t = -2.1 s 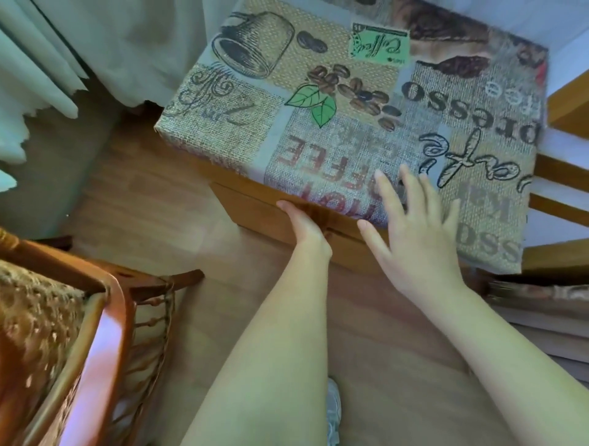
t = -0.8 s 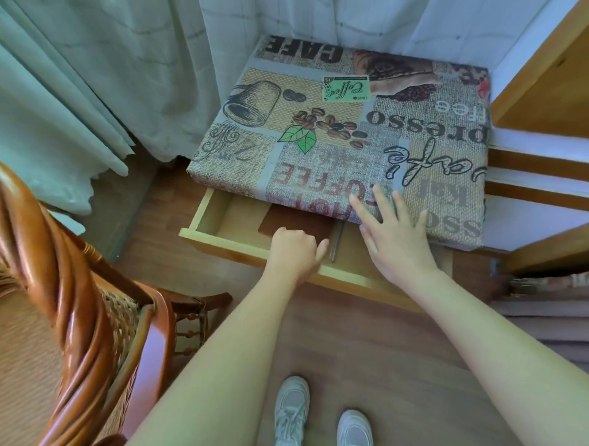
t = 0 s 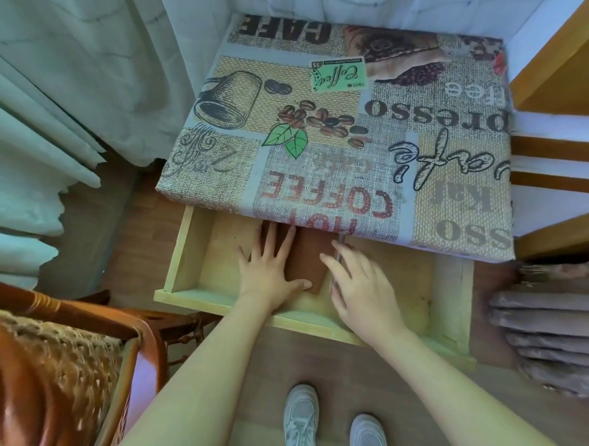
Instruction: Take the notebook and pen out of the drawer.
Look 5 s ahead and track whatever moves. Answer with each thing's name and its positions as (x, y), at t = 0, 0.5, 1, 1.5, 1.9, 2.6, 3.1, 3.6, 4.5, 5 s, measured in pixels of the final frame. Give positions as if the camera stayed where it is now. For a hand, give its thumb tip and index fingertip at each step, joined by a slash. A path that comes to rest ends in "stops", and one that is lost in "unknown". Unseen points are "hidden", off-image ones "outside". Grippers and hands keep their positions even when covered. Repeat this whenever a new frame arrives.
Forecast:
brown notebook: (296, 257) (298, 254) (306, 257) (310, 261) (295, 272) (303, 333) (337, 189) (353, 143) stops
white pen: (337, 257) (328, 264) (345, 263) hidden hidden hidden hidden (403, 146) (404, 161) (404, 161)
left hand: (312, 278)/(292, 223) (312, 286)/(295, 223) (312, 283)/(296, 227) (314, 272)/(288, 224) (301, 295)/(269, 236) (314, 390)/(245, 288) (338, 243)/(286, 156) (343, 170)/(319, 127) (327, 207)/(309, 178) (339, 344)/(318, 267)
right hand: (337, 287)/(326, 256) (311, 279)/(319, 234) (325, 270)/(333, 233) (325, 269)/(339, 236) (316, 289)/(327, 259) (334, 367)/(343, 311) (356, 233)/(371, 195) (366, 171)/(379, 149) (338, 208)/(340, 177) (320, 231)/(335, 188)

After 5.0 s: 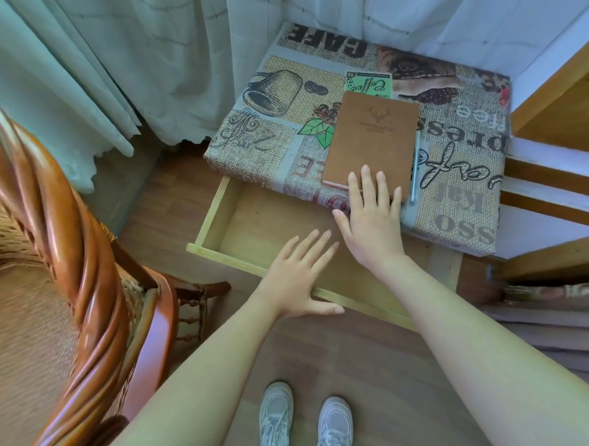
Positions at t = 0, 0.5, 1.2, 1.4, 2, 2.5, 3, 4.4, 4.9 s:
wooden drawer: (327, 257) (329, 248) (342, 230) (344, 239) stops
brown notebook: (373, 143) (373, 143) (373, 143) (373, 143) (373, 143) (373, 146) (373, 148) (380, 142) outside
white pen: (415, 166) (415, 166) (415, 166) (415, 166) (415, 166) (411, 162) (419, 158) (431, 143) outside
left hand: (341, 307)/(330, 243) (324, 291)/(331, 213) (334, 228)/(340, 175) (335, 216)/(344, 173) (376, 176)/(363, 154) (383, 145)/(368, 114) (381, 143)/(368, 116) (390, 141)/(378, 99) outside
right hand: (338, 210)/(356, 177) (353, 201)/(358, 178) (386, 218)/(370, 178) (386, 216)/(369, 178) (391, 192)/(392, 170) (421, 164)/(421, 143) (420, 167)/(418, 156) (431, 157)/(426, 130) outside

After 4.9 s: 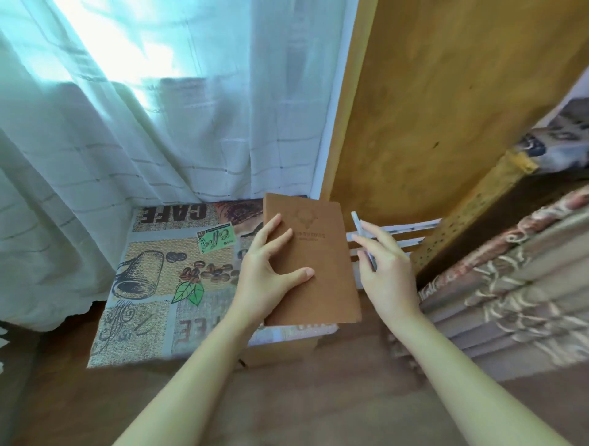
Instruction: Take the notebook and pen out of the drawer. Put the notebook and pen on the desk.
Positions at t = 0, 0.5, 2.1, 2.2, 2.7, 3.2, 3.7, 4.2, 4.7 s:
brown notebook: (308, 259) outside hidden hidden hidden hidden hidden hidden hidden
white pen: (364, 240) outside hidden hidden hidden hidden hidden hidden hidden
left hand: (313, 271)/(292, 226) outside unknown
right hand: (365, 252)/(354, 234) outside unknown

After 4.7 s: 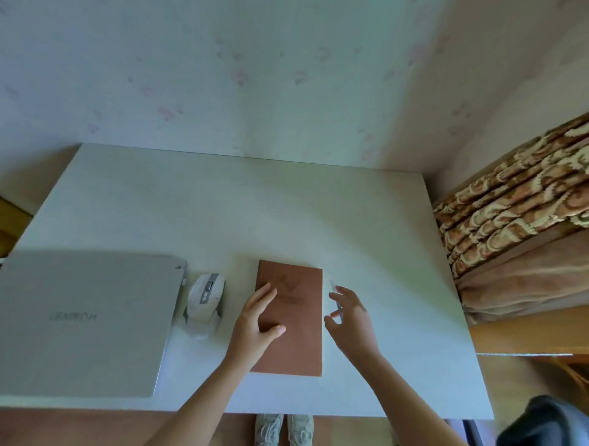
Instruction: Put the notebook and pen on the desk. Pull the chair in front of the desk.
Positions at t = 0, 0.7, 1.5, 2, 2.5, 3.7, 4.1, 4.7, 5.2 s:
white pen: (338, 304) (328, 313) (327, 323) stops
black office chair: (548, 424) (548, 424) (548, 424) (548, 424) (548, 424) (548, 424) outside outside outside
left hand: (284, 328)/(278, 290) (281, 334)/(271, 298) (296, 316)/(292, 290) (323, 373)/(324, 341) outside unknown
right hand: (329, 317)/(329, 296) (317, 326)/(326, 298) (335, 328)/(344, 293) (373, 406)/(394, 361) outside unknown

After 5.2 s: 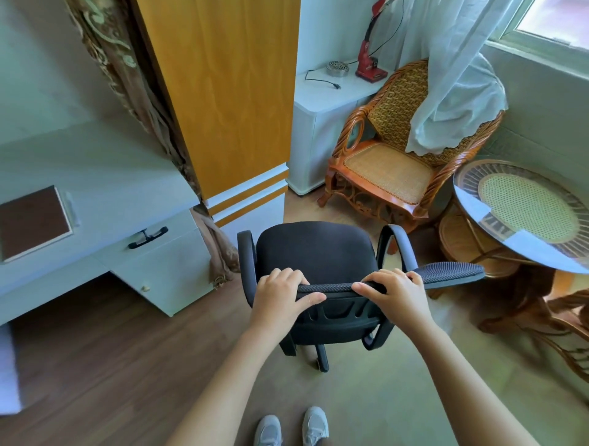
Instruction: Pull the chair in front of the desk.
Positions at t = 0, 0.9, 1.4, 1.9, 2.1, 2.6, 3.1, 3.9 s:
black office chair: (322, 290) outside outside outside outside outside outside outside
left hand: (324, 292)/(304, 289) outside outside outside outside unknown
right hand: (354, 282)/(361, 286) outside outside outside outside outside outside outside

